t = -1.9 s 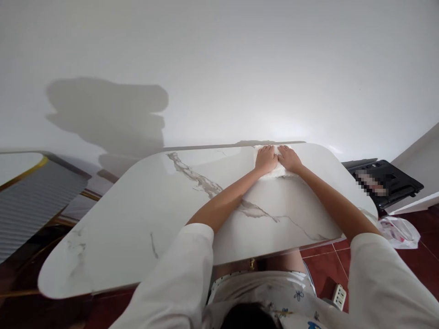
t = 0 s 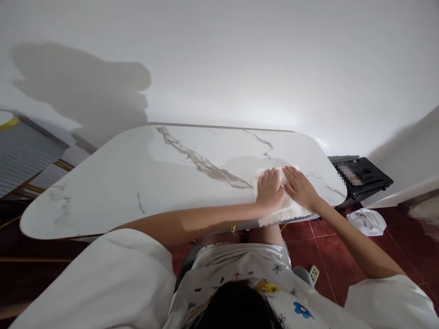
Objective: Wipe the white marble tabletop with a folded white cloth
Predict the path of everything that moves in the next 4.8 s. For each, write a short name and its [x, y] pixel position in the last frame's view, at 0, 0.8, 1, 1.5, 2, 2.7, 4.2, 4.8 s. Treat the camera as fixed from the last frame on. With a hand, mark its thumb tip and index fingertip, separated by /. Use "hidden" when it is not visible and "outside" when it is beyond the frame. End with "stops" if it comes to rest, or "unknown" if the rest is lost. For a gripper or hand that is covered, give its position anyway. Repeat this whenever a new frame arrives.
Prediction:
folded white cloth: [282, 196] [273, 138] [273, 138] [278, 148] [291, 193] [291, 159] [290, 168] [309, 186]
left hand: [279, 183]/[280, 170] [275, 130]/[274, 133] [275, 129]/[274, 134] [281, 142]/[278, 135] [294, 183]/[288, 169] [294, 151]/[291, 143] [294, 161]/[291, 151] [312, 177]/[308, 164]
right hand: [284, 182]/[280, 168] [278, 131]/[276, 134] [277, 130]/[276, 135] [283, 142]/[281, 136] [295, 182]/[292, 168] [295, 150]/[291, 143] [296, 159]/[293, 151] [313, 175]/[309, 163]

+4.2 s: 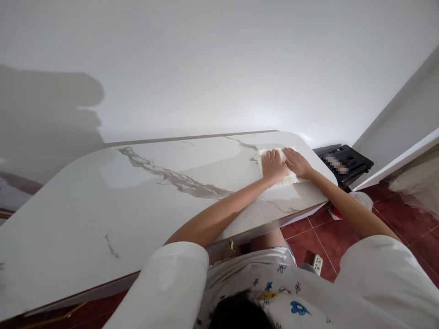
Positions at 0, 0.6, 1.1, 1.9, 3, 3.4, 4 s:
folded white cloth: [280, 168] [301, 183] [280, 148] [270, 139] [311, 176] [297, 150] [264, 139]
left hand: [282, 161]/[278, 151] [302, 175]/[297, 162] [280, 141]/[279, 136] [272, 134]/[271, 131] [315, 167]/[308, 157] [301, 143]/[297, 137] [263, 134]/[265, 130]
right hand: [284, 158]/[280, 150] [304, 172]/[298, 160] [283, 140]/[280, 135] [274, 134]/[272, 130] [314, 165]/[308, 156] [301, 143]/[298, 137] [267, 134]/[266, 127]

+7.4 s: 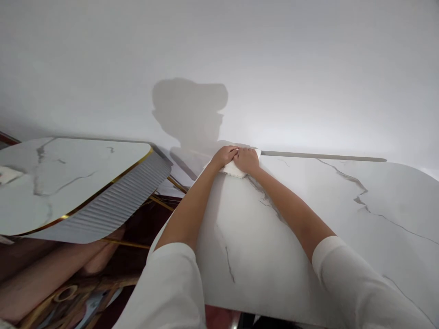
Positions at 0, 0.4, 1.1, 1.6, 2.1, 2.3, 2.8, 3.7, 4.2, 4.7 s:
folded white cloth: [238, 162] [230, 176] [231, 266] [255, 183] [253, 164] [253, 164] [253, 175] [273, 244] [273, 169] [271, 161]
left hand: [238, 150]/[242, 154] [229, 166]/[237, 158] [230, 244]/[236, 218] [253, 173]/[256, 164] [254, 151]/[256, 156] [254, 150]/[255, 157] [251, 166]/[256, 159] [272, 231]/[276, 211] [272, 160]/[276, 155] [272, 148]/[273, 155]
right hand: [237, 153]/[240, 152] [230, 170]/[234, 158] [231, 261]/[234, 226] [259, 177]/[259, 166] [257, 152]/[259, 153] [257, 151]/[260, 153] [254, 169]/[258, 158] [278, 237]/[280, 209] [275, 162]/[277, 156] [274, 150]/[276, 153]

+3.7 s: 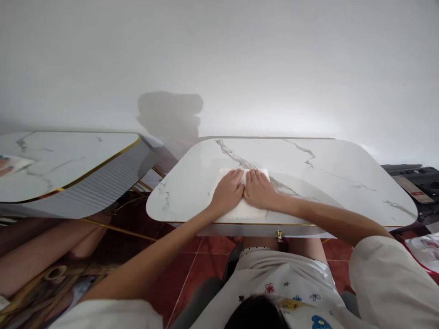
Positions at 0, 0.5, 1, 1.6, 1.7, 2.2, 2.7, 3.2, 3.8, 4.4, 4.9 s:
folded white cloth: [242, 194] [247, 149] [247, 145] [242, 160] [241, 170] [254, 207] [261, 164] [259, 146] [258, 149] [250, 199] [277, 208]
left hand: [240, 184]/[245, 173] [245, 141]/[250, 139] [246, 133]/[248, 140] [243, 152]/[248, 146] [240, 161]/[245, 154] [247, 196]/[254, 181] [258, 156]/[264, 153] [257, 137]/[260, 141] [257, 142]/[260, 141] [249, 188]/[253, 175] [273, 195]/[276, 179]
right hand: [245, 187]/[248, 171] [248, 143]/[251, 139] [248, 135]/[251, 139] [246, 154]/[250, 146] [243, 163]/[247, 153] [257, 198]/[257, 182] [263, 158]/[264, 150] [260, 137]/[263, 140] [261, 143]/[263, 138] [252, 191]/[254, 175] [278, 198]/[277, 181]

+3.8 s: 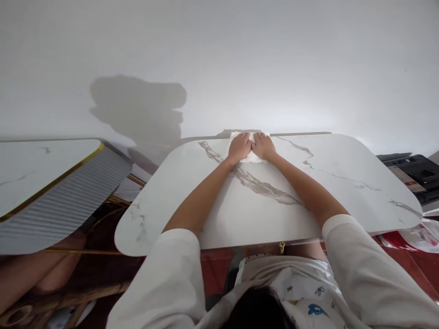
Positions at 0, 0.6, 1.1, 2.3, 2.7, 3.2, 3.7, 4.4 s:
folded white cloth: [250, 148] [246, 210] [277, 218] [265, 143] [267, 163] [281, 216] [298, 195] [281, 145]
left hand: [249, 141]/[252, 139] [244, 198]/[247, 181] [273, 204]/[274, 184] [264, 135]/[268, 134] [267, 155]/[267, 146] [277, 208]/[277, 186] [298, 185]/[297, 171] [279, 133]/[281, 135]
right hand: [253, 142]/[254, 135] [248, 203]/[249, 182] [279, 208]/[275, 186] [268, 136]/[268, 134] [271, 157]/[270, 146] [283, 207]/[279, 186] [302, 188]/[298, 171] [282, 134]/[282, 136]

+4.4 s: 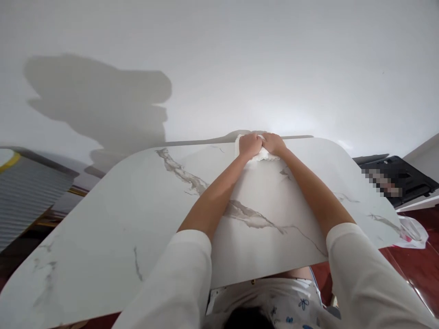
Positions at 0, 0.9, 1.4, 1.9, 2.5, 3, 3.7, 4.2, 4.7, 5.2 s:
folded white cloth: [259, 150] [264, 177] [287, 242] [295, 189] [273, 145] [274, 148] [285, 213] [321, 222] [301, 162] [289, 145]
left hand: [256, 137]/[259, 139] [263, 170]/[265, 161] [287, 231]/[287, 203] [295, 179]/[296, 171] [276, 136]/[276, 139] [276, 140]/[277, 138] [283, 197]/[281, 178] [320, 208]/[312, 185] [305, 151]/[302, 144] [292, 133]/[294, 138]
right hand: [259, 137]/[260, 139] [266, 171]/[265, 158] [292, 231]/[287, 204] [299, 181]/[295, 166] [279, 136]/[277, 139] [279, 141]/[276, 134] [287, 197]/[282, 176] [322, 210]/[313, 186] [306, 153]/[301, 144] [295, 135]/[294, 139]

